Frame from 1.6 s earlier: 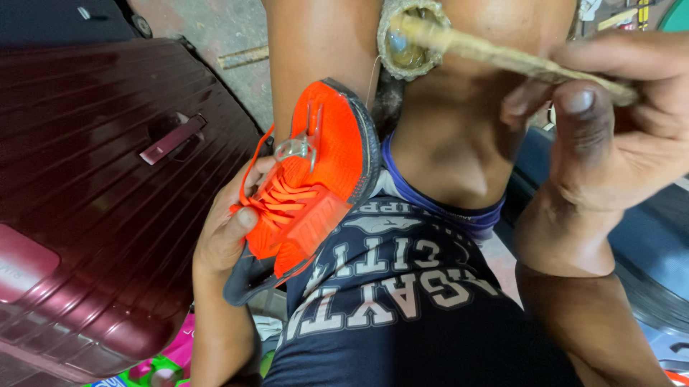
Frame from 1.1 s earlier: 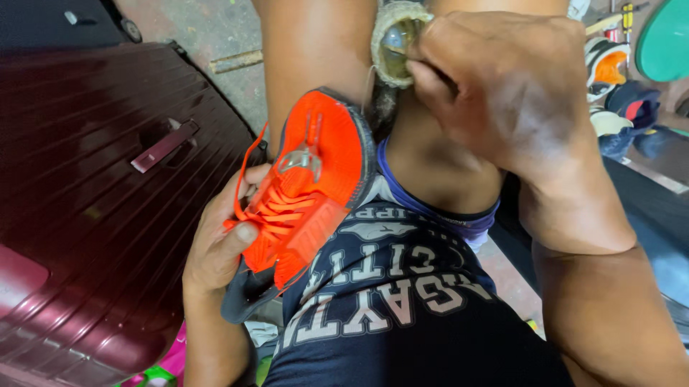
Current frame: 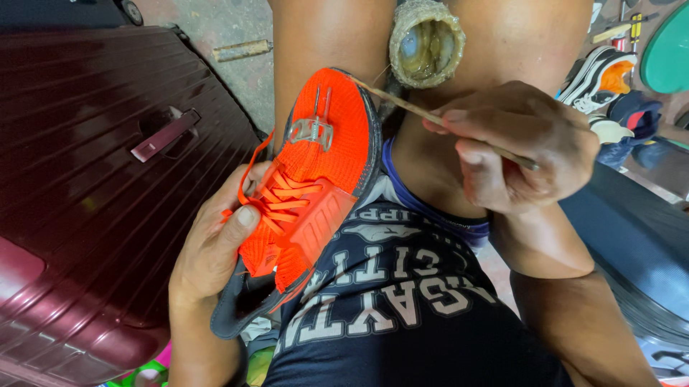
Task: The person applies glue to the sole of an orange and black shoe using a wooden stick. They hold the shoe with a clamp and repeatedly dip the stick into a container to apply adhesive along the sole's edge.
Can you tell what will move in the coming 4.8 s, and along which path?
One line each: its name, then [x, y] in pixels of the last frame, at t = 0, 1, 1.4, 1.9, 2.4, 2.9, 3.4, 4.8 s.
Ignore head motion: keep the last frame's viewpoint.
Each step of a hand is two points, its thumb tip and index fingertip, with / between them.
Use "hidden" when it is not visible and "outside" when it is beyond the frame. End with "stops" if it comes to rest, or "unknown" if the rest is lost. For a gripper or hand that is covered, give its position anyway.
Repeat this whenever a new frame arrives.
wooden glue stick: [441, 121] [433, 128] [437, 124] [472, 65] [462, 71] [528, 98] [436, 116] [437, 123]
right hand: [470, 141]/[471, 117] [442, 137]/[454, 124] [457, 152]/[469, 129] [472, 82]/[473, 59] [447, 73]/[457, 66] [584, 112]/[557, 83] [450, 138]/[459, 115] [454, 141]/[457, 131]

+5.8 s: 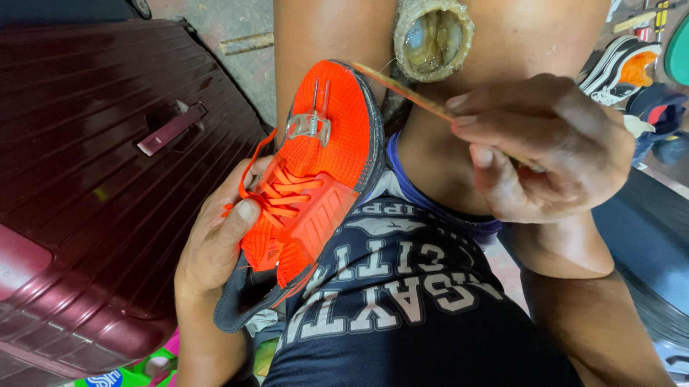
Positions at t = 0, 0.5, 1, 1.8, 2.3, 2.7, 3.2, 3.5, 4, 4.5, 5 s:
orange and black sneaker with metal clip: [304, 188] [303, 186] [305, 186] [319, 197] [318, 211] [313, 202] [348, 262] [375, 252] [360, 216] [336, 194] [315, 198]
wooden glue stick: [446, 115] [426, 113] [426, 114] [567, 70] [489, 70] [680, 89] outside [475, 107] [373, 71] [404, 60] [442, 65]
left hand: [253, 206]/[281, 167] [253, 204]/[281, 165] [256, 204]/[274, 160] [271, 263]/[274, 167] [275, 278]/[276, 172] [336, 266]/[259, 187] [369, 290]/[284, 235] [383, 290]/[308, 222] [370, 260]/[303, 164] [352, 237]/[346, 237] [264, 286]/[242, 292]
right hand: [468, 138]/[472, 122] [443, 135]/[444, 122] [440, 131]/[436, 121] [540, 107]/[548, 41] [428, 114]/[449, 58] [681, 123]/[688, 59] [662, 182]/[657, 118] [456, 144]/[426, 93] [411, 158]/[382, 65] [408, 140]/[387, 59] [418, 143]/[411, 59]

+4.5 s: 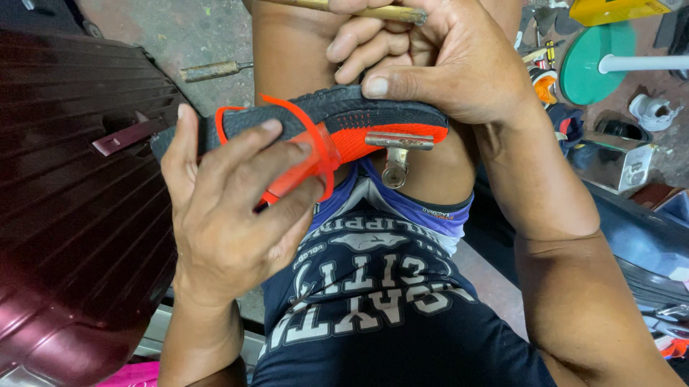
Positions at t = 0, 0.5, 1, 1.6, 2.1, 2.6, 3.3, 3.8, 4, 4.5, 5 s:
orange and black sneaker with metal clip: [301, 145] [281, 154] [281, 166] [257, 142] [230, 118] [216, 110] [177, 100] [180, 103] [195, 102] [212, 100] [209, 95]
wooden glue stick: [355, 10] [388, 15] [391, 46] [407, 60] [442, 67] [510, 56] [412, 23] [467, 30] [488, 79] [425, 162] [390, 149]
left hand: [320, 193]/[314, 189] [231, 258]/[207, 267] [297, 249]/[265, 228] [135, 181]/[133, 110] [69, 46]/[114, 45] [54, 32]/[59, 7] [9, 37]/outside [9, 56]/[108, 14] [13, 58]/[88, 57] [45, 82]/[81, 32] [47, 80]/[72, 31]
right hand: [365, 88]/[340, 13] [375, 93]/[361, 13] [367, 120]/[355, 39] [378, 119]/[388, 50] [472, 113]/[459, 69] [525, 67]/[522, 47] [413, 33]/[408, 14] [493, 22]/[488, 30] [536, 67]/[523, 74] [447, 177]/[456, 159] [401, 153]/[412, 151]

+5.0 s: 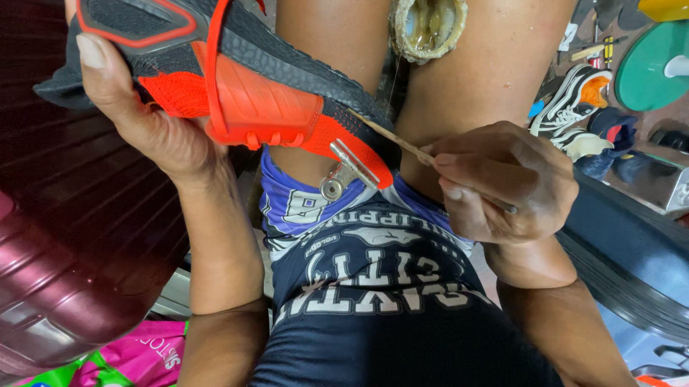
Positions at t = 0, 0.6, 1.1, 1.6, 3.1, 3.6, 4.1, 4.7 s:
orange and black sneaker with metal clip: [242, 81] [231, 87] [217, 95] [227, 89] [211, 89] [216, 84] [248, 80] [257, 84]
wooden glue stick: [431, 160] [426, 181] [449, 189] [411, 171] [488, 19] [465, 22] [528, 121] [445, 150]
left hand: [83, 58]/[110, 5] [83, 65]/[114, 14] [84, 78]/[92, 27] [75, 66]/[124, 35] [79, 58]/outside [73, 55]/outside [83, 41]/[130, 19] [109, 48]/[122, 1]
right hand: [443, 166]/[455, 164] [431, 186]/[447, 187] [466, 206]/[482, 197] [424, 172]/[439, 178] [516, 45]/[510, 31] [470, 38]/[465, 26] [579, 137]/[565, 107] [466, 153]/[474, 146]

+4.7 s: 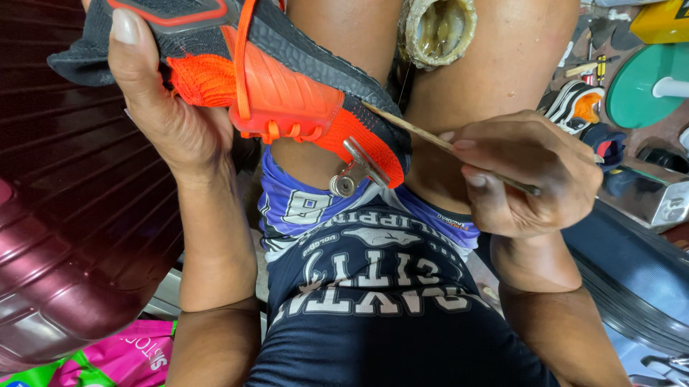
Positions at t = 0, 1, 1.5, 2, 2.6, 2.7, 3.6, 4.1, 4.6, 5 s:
orange and black sneaker with metal clip: [264, 77] [237, 79] [244, 74] [242, 76] [250, 77] [250, 78] [225, 88] [239, 75] [249, 84] [246, 86]
wooden glue stick: [450, 147] [500, 141] [429, 158] [411, 160] [428, 158] [422, 155] [493, 176] [430, 160] [408, 156] [451, 149]
left hand: [118, 32]/outside [80, 34]/[139, 41] [113, 46]/[108, 9] [111, 51]/[131, 25] [105, 43]/[137, 20] [110, 45]/[135, 17] [155, 58]/[92, 32] [125, 56]/[111, 15] [98, 52]/[149, 47] [101, 59]/[132, 34]
right hand: [471, 151]/[478, 144] [531, 186]/[528, 158] [445, 179]/[457, 171] [425, 186]/[431, 174] [439, 176]/[452, 168] [429, 174]/[440, 166] [514, 170]/[505, 153] [449, 178]/[458, 159] [410, 186]/[429, 162] [450, 169]/[461, 151]

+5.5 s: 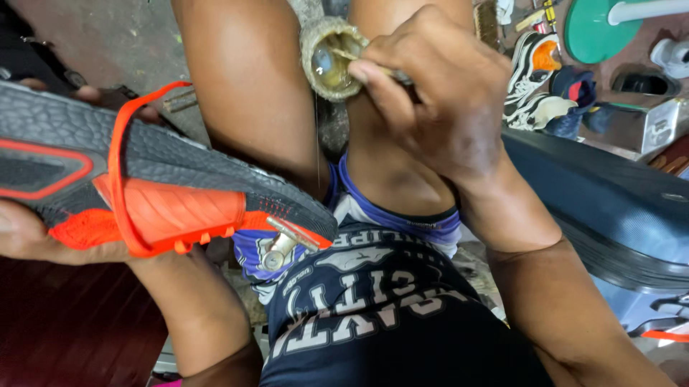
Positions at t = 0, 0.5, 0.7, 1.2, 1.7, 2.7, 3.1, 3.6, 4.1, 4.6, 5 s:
orange and black sneaker with metal clip: [145, 183] [161, 188] [179, 174] [200, 166] [203, 157] [200, 153] [201, 151] [195, 150] [228, 163] [297, 25] outside
wooden glue stick: [371, 66] [369, 73] [374, 70] [445, 95] [433, 181] [373, 184] [376, 185] [510, 162] [340, 109] hidden hidden
left hand: outside/[21, 118] [6, 183]/[34, 124] [53, 186]/[63, 131] [79, 185]/[90, 116] [75, 177]/[105, 128] [67, 174]/[99, 119] [71, 180]/[98, 117] [80, 173]/[54, 130] [117, 127]/[29, 113] [159, 176]/[138, 120] [197, 48]/[211, 11]
right hand: [371, 74]/[380, 66] [362, 69]/[375, 68] [367, 68]/[381, 69] [481, 73]/[471, 86] [487, 203]/[467, 162] [381, 202]/[400, 185] [385, 189]/[399, 182] [379, 227]/[388, 182] [311, 168]/[278, 115] outside outside

